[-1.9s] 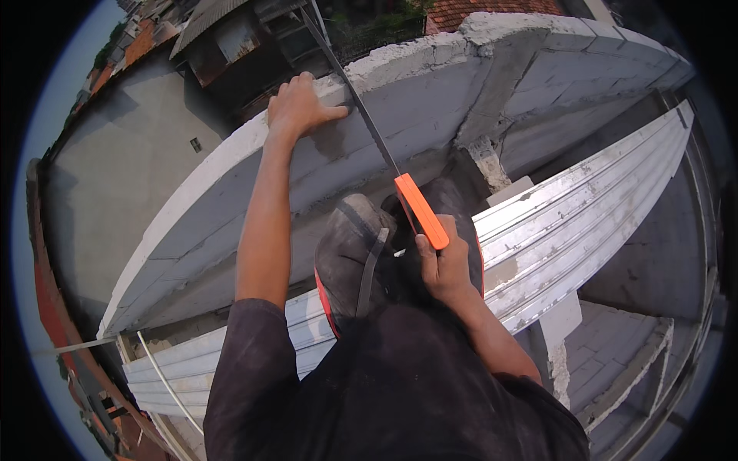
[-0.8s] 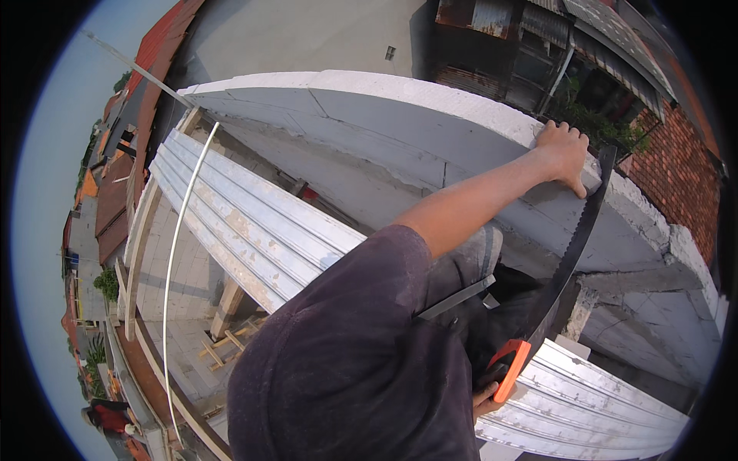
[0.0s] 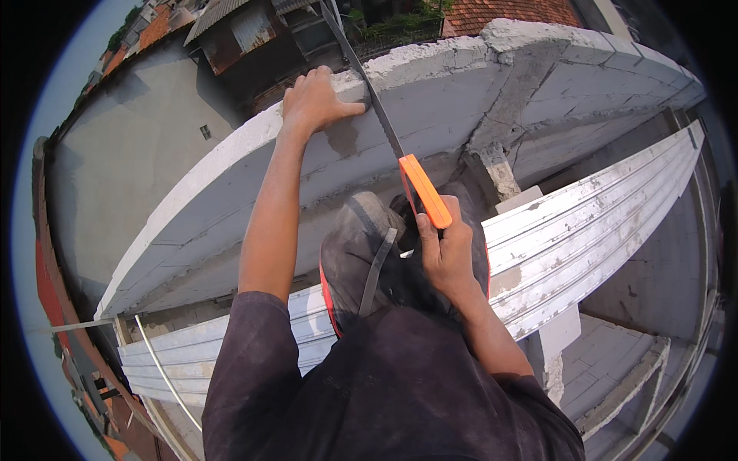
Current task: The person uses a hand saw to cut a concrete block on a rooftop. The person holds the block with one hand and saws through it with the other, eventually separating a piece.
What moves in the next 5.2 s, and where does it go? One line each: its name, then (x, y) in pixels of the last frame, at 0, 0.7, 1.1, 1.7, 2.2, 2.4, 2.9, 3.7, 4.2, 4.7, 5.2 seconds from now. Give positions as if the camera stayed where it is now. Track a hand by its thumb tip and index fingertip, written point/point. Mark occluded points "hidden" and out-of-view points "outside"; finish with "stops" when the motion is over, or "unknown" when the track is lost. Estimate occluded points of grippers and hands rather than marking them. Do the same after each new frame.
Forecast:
hand saw with orange handle: (394, 143) (386, 108) (389, 125) (380, 119) (387, 121) (409, 169) (420, 175) (394, 113) (399, 121) (392, 111) (397, 120)
right hand: (422, 222)/(430, 212) (425, 166)/(421, 142) (443, 183)/(435, 168) (425, 169)/(421, 155) (430, 184)/(429, 159) (455, 259)/(452, 224) (455, 280)/(459, 242) (414, 182)/(418, 167) (411, 192)/(417, 172) (410, 180)/(413, 155) (416, 190)/(422, 166)

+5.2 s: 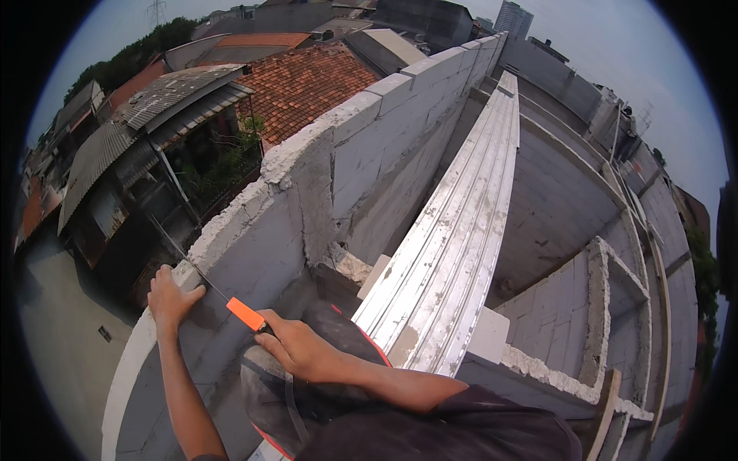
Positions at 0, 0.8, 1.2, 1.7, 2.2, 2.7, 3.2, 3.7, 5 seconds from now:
hand saw with orange handle: (221, 295) (251, 324) (283, 350) (263, 334) (230, 306) (230, 306) (232, 307) (232, 312) (233, 305)
right hand: (261, 338)/(257, 317) (303, 356)/(292, 340) (342, 394)/(326, 371) (305, 387)/(293, 353) (265, 356)/(259, 332) (272, 360)/(263, 334) (275, 358)/(265, 329) (280, 357)/(268, 334) (282, 353)/(272, 330)

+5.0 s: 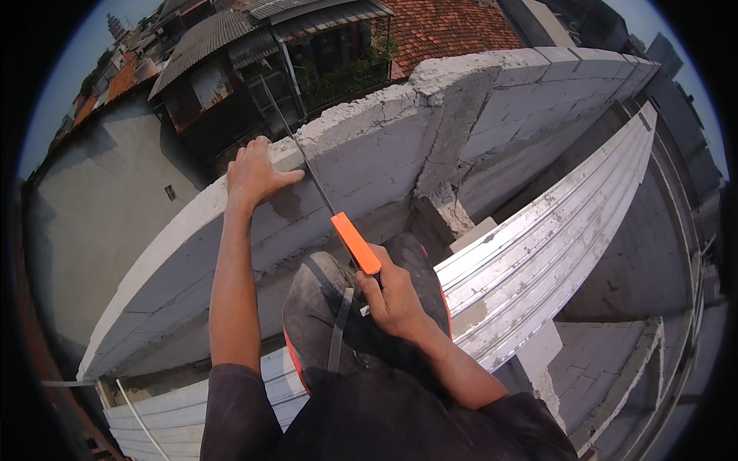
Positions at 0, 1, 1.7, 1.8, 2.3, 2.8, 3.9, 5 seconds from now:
hand saw with orange handle: (329, 204) (325, 206) (324, 204) (326, 204) (326, 206) (326, 204) (325, 208) (352, 251)
right hand: (360, 276)/(360, 247) (347, 276)/(351, 250) (347, 276)/(351, 245) (348, 275)/(353, 246) (344, 274)/(348, 248) (343, 274)/(348, 253) (359, 275)/(358, 250) (401, 324)/(395, 293)

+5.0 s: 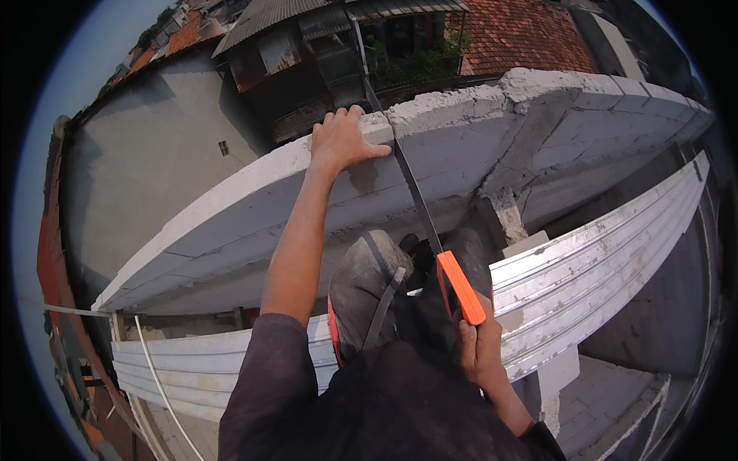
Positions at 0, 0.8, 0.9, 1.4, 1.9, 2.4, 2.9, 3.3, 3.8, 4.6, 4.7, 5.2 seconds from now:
hand saw with orange handle: (431, 233) (414, 186) (432, 239) (432, 236) (431, 206) (442, 189) (444, 199) (445, 212) (454, 187) (449, 188) (451, 194) (457, 218)
left hand: (383, 152)/(356, 114) (380, 148)/(355, 112) (382, 148)/(356, 112) (384, 146)/(358, 108) (383, 147)/(356, 106) (384, 145)/(359, 100) (390, 107)/(367, 105) (389, 112)/(361, 106) (393, 109)/(363, 109) (393, 108)/(368, 108) stops
right hand: (460, 312)/(462, 282) (439, 263)/(441, 236) (459, 322)/(461, 291) (459, 308)/(459, 283) (460, 286)/(457, 263) (477, 262)/(470, 238) (478, 278)/(476, 247) (476, 298)/(483, 259) (477, 270)/(484, 234) (480, 270)/(485, 234) (484, 280)/(488, 243) (488, 291)/(487, 263)

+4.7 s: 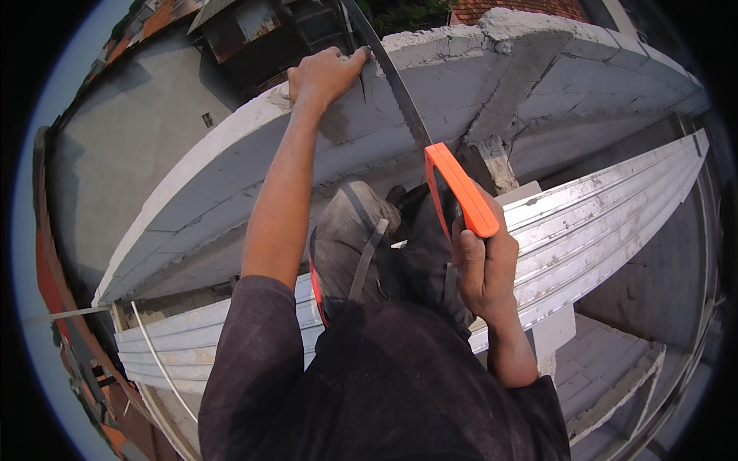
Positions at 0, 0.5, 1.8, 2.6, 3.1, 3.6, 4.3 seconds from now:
hand saw with orange handle: (420, 133) (428, 158) (391, 86) (423, 154) (423, 153) (429, 173) (400, 72)
left hand: (362, 53)/(337, 59) (362, 53)/(339, 57) (356, 49)/(336, 58) (341, 57)/(334, 63) (345, 58)/(338, 61) (343, 59)/(335, 60) (343, 52)/(334, 56)
right hand: (462, 228)/(467, 186) (467, 240)/(466, 208) (422, 156)/(431, 143) (452, 241)/(458, 218) (447, 234)/(454, 209) (455, 255)/(456, 232) (440, 107)/(447, 107)

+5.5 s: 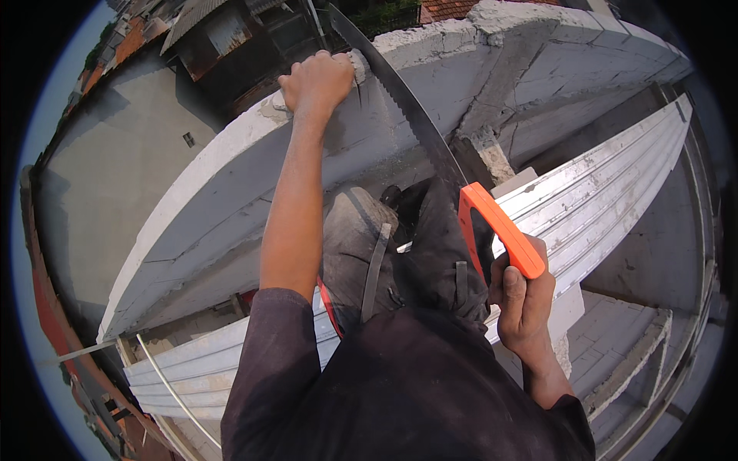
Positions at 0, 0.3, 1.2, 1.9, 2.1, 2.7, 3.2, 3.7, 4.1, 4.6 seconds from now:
hand saw with orange handle: (449, 168) (407, 100) (402, 97) (451, 198) (410, 102) (402, 100) (404, 109) (405, 115) (396, 94) (391, 78)
right hand: (498, 242)/(492, 214) (459, 141)/(460, 139) (449, 146)/(454, 139) (491, 283)/(487, 252) (443, 153)/(450, 149) (438, 150)/(446, 146) (445, 168)/(454, 157) (446, 177)/(451, 167) (438, 152)/(442, 140) (418, 107)/(434, 110)

